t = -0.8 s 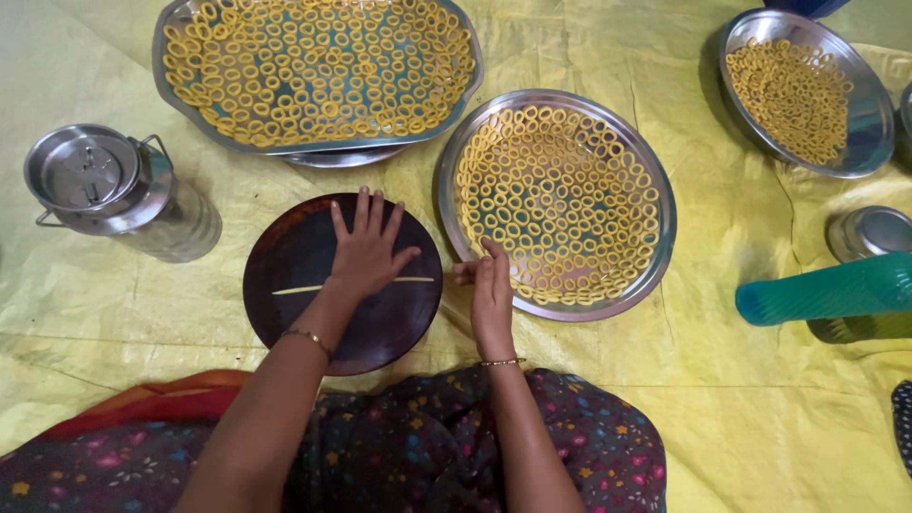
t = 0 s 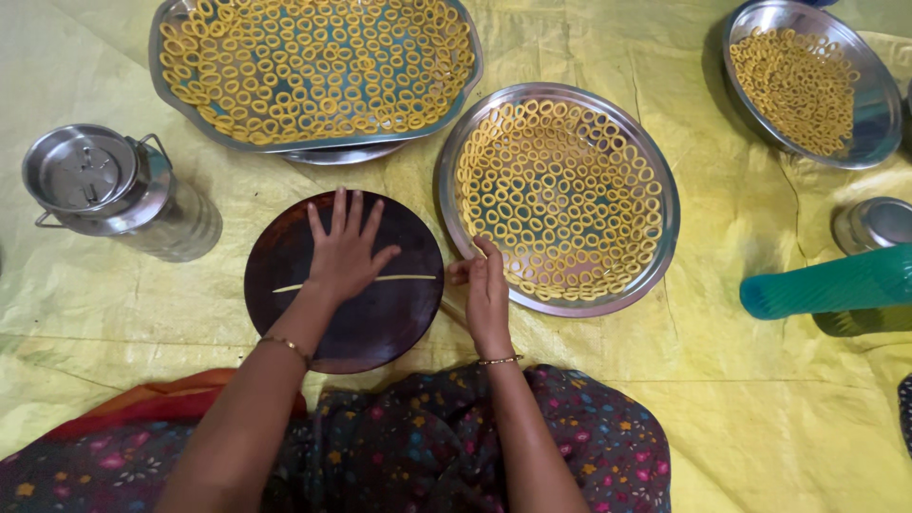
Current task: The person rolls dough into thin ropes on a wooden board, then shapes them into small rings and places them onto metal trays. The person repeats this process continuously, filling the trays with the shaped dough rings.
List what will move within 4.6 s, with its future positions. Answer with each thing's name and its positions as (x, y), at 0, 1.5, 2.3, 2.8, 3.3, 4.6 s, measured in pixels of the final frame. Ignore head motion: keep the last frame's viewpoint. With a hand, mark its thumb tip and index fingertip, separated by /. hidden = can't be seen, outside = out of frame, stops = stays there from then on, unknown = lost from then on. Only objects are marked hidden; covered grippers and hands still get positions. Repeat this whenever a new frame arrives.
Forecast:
thin yellow dough rope: (355, 279) (364, 287) (364, 296) (362, 279) stops
left hand: (398, 248)/(378, 199) (363, 251)/(335, 200) (358, 292)/(343, 233) (246, 306)/(243, 299) (270, 303)/(249, 290) (293, 293)/(287, 290)
right hand: (480, 258)/(473, 240) (471, 261)/(468, 245) (464, 263)/(460, 246) (442, 276)/(441, 267) (410, 331)/(417, 315) (382, 354)/(390, 321)

